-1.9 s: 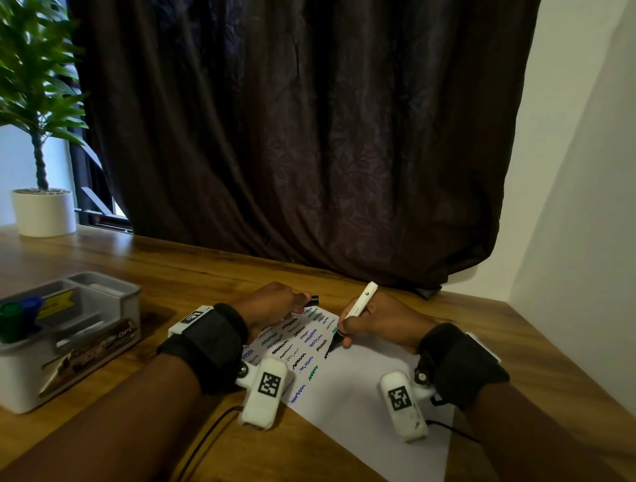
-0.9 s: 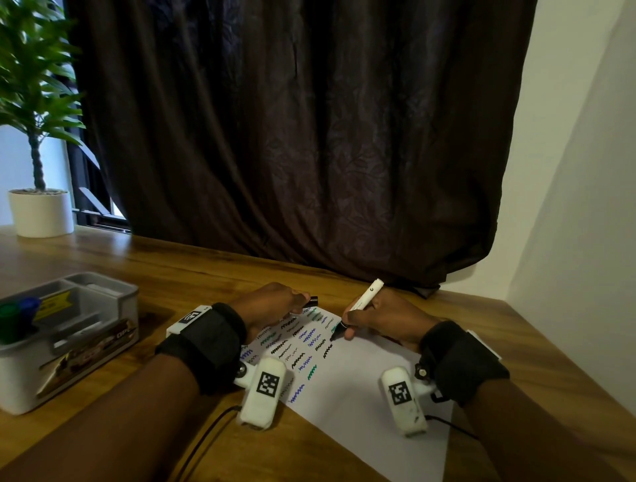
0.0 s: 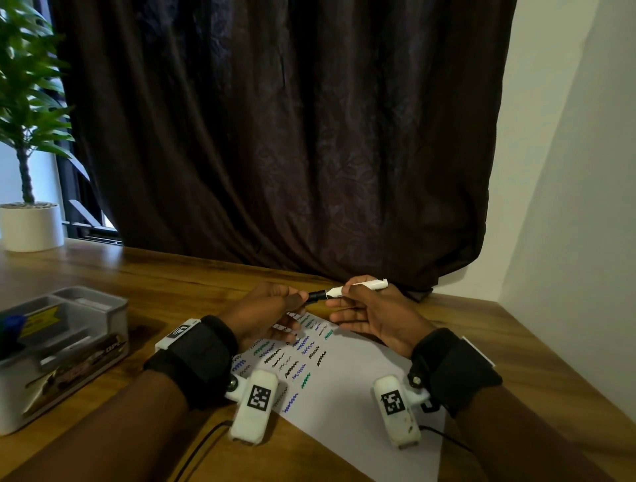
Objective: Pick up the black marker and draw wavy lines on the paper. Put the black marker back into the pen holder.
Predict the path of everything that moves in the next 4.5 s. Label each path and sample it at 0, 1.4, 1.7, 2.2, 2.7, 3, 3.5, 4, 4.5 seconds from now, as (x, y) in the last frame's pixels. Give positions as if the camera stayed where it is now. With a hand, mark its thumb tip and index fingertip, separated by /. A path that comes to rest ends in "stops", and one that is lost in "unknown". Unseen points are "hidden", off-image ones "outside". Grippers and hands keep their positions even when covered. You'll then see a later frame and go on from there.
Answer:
white-barrelled black marker: (352, 289) (333, 299) (329, 297) (139, 228) (36, 266) (52, 293) (101, 300) stops
black cap of white marker: (315, 296) (311, 297) (305, 287) (100, 184) (20, 234) (50, 272) (99, 294) stops
left hand: (304, 295)/(308, 306) (299, 296)/(307, 298) (293, 283)/(301, 285) (104, 174)/(111, 182) (36, 212)/(43, 213) (64, 252)/(75, 244) (105, 148)/(111, 146) (326, 284)/(330, 278) (311, 281)/(315, 275)
right hand: (344, 287)/(338, 289) (335, 293)/(345, 319) (336, 284)/(327, 301) (319, 327)/(314, 340) (320, 338)/(316, 349) (320, 340)/(318, 349) (322, 335)/(318, 346) (323, 328)/(318, 342) (388, 299)/(394, 308)

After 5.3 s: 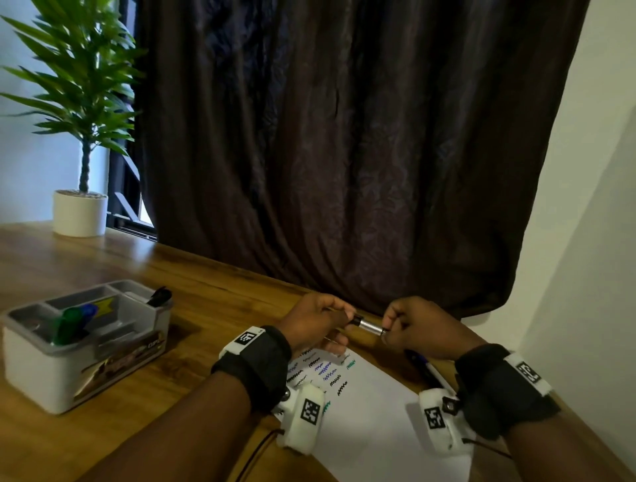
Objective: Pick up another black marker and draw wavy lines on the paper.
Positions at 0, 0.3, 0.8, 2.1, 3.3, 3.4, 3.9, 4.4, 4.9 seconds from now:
black marker with silver band: (372, 328) (369, 320) (363, 321) (413, 336) (397, 355) stops
small black marker cap: (355, 320) hidden hidden (351, 348) stops
left hand: (352, 313)/(354, 313) (356, 318)/(358, 316) (342, 316)/(346, 315) (352, 348)/(351, 352) stops
right hand: (385, 341)/(388, 334) (352, 325)/(351, 324) (347, 318)/(340, 314) (395, 329)/(382, 349) (380, 369)/(378, 368) stops

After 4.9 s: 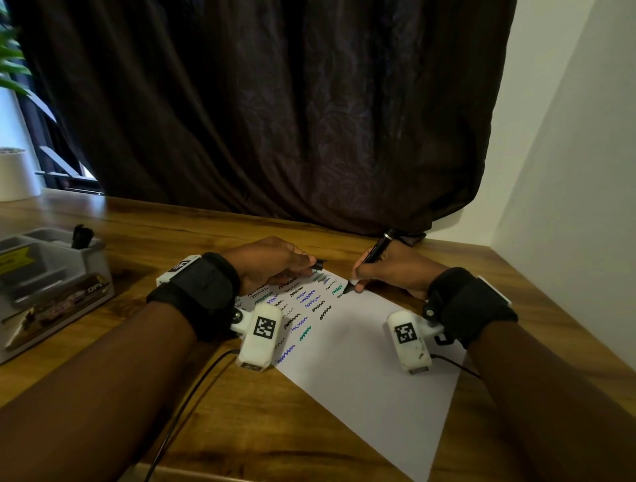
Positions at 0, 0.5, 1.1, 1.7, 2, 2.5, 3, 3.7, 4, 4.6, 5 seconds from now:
black marker with silver band: (369, 261) (370, 261) (373, 260) (369, 234) (363, 237) (345, 243) (336, 252) (305, 221) (160, 184) outside outside
small black marker cap: (317, 264) (317, 265) (318, 265) (316, 244) (314, 243) (315, 241) (309, 247) (278, 206) (118, 131) outside outside
left hand: (313, 262)/(315, 268) (312, 262)/(313, 266) (313, 263)/(313, 268) (309, 244)/(310, 249) (306, 241)/(311, 245) (307, 238)/(311, 244) (301, 246)/(305, 247) (271, 198)/(278, 197) (111, 113)/(126, 118) outside outside
right hand: (350, 277)/(350, 276) (351, 275)/(352, 276) (354, 273)/(355, 273) (359, 227)/(350, 231) (354, 229)/(349, 233) (350, 244)/(350, 239) (343, 245)/(338, 258) (338, 238)/(325, 262) (329, 273)/(319, 285) (331, 290)/(322, 295) (337, 298)/(324, 299)

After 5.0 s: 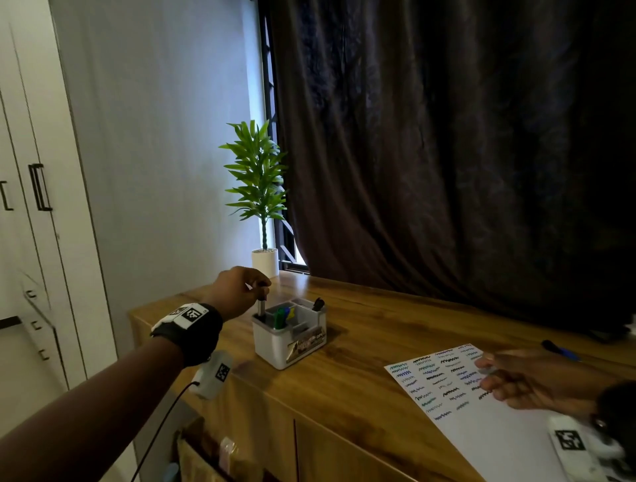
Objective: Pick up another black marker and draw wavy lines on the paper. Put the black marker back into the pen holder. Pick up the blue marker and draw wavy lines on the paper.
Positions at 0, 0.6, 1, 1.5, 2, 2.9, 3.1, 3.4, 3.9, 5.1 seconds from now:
black marker with silver band: (262, 306) (269, 306) (274, 307) (280, 307) stops
white-barrelled blue marker: (572, 357) (572, 357) (572, 357) (572, 357) (572, 357) (575, 368) (560, 334) (502, 313) (505, 319) (506, 321)
blue marker cap: (569, 355) (569, 355) (569, 355) (569, 355) (565, 353) (556, 351) (554, 332) (491, 313) (493, 322) (493, 323)
left hand: (265, 288)/(269, 285) (296, 269)/(297, 263) (427, 289)/(429, 281) (481, 322)/(486, 321) (479, 320)/(485, 321) (483, 326)/(489, 325) (484, 325)/(488, 322) (482, 312)/(489, 319) (484, 320)/(488, 317) (479, 320)/(484, 323)
right hand: (490, 370)/(481, 375) (489, 373)/(482, 378) (485, 356)/(481, 369) (482, 351)/(478, 364) (539, 328)/(546, 344) (561, 375)/(575, 361) (561, 347)/(579, 348) (500, 327)/(495, 321) (487, 321)/(491, 325) (477, 321)/(488, 335)

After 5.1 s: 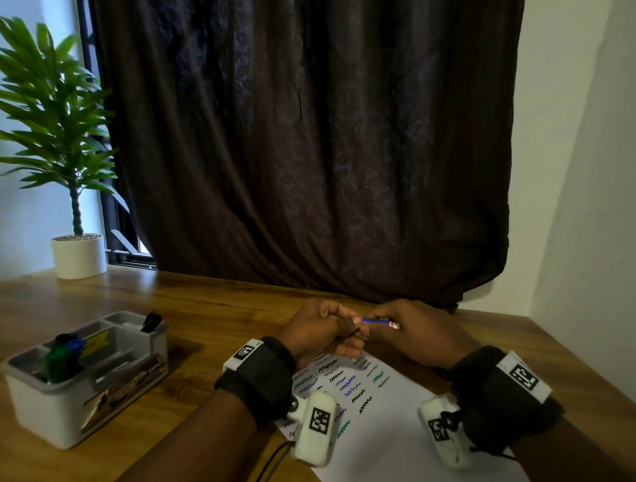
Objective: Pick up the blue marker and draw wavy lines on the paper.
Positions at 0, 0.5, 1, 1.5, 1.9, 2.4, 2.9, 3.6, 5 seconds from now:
white-barrelled blue marker: (392, 324) (398, 322) (415, 284) (409, 328) (416, 332) (410, 309) (371, 390) (370, 398) (379, 389)
blue marker cap: (372, 321) (359, 336) (356, 340) (355, 339) (356, 335) (350, 341) stops
left hand: (358, 319)/(363, 322) (355, 325)/(356, 334) (352, 332)/(352, 337) (352, 331)/(352, 337) (351, 328)/(353, 335) (348, 332)/(344, 339) stops
right hand: (359, 323)/(368, 336) (389, 325)/(386, 325) (411, 306)/(395, 306) (385, 337)/(379, 351) (391, 340)/(390, 353) (387, 306)/(372, 328) (356, 415)/(352, 408) (354, 422)/(348, 414) (364, 411)/(361, 405)

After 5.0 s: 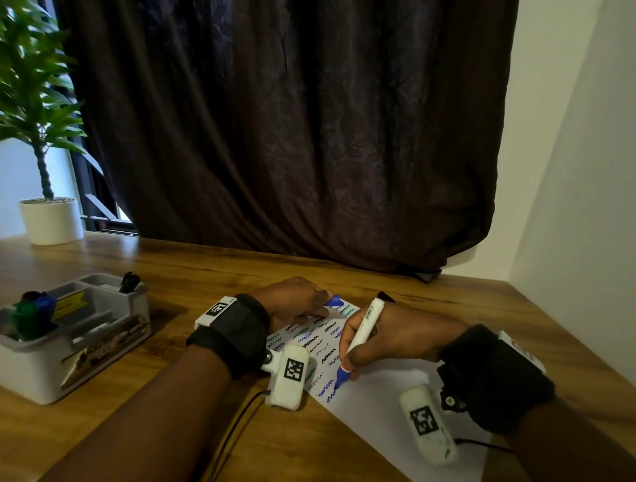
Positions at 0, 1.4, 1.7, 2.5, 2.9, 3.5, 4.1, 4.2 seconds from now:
white-barrelled blue marker: (361, 339) (387, 279) (377, 281) (360, 279) (355, 279) (363, 286) (322, 273) (299, 262)
blue marker cap: (335, 302) (338, 289) (342, 289) (338, 273) (336, 274) (335, 271) (300, 248) (278, 233)
left hand: (331, 294)/(328, 300) (332, 285)/(340, 289) (340, 286)/(347, 290) (333, 262)/(346, 270) (332, 266)/(344, 272) (338, 267)/(347, 273) (301, 232)/(304, 250) (283, 218)/(287, 233)
right hand: (346, 362)/(344, 357) (380, 273)/(372, 280) (373, 277)/(366, 280) (363, 280)/(357, 279) (357, 276)/(358, 298) (365, 269)/(350, 292) (341, 313)/(344, 335) (340, 318)/(343, 339)

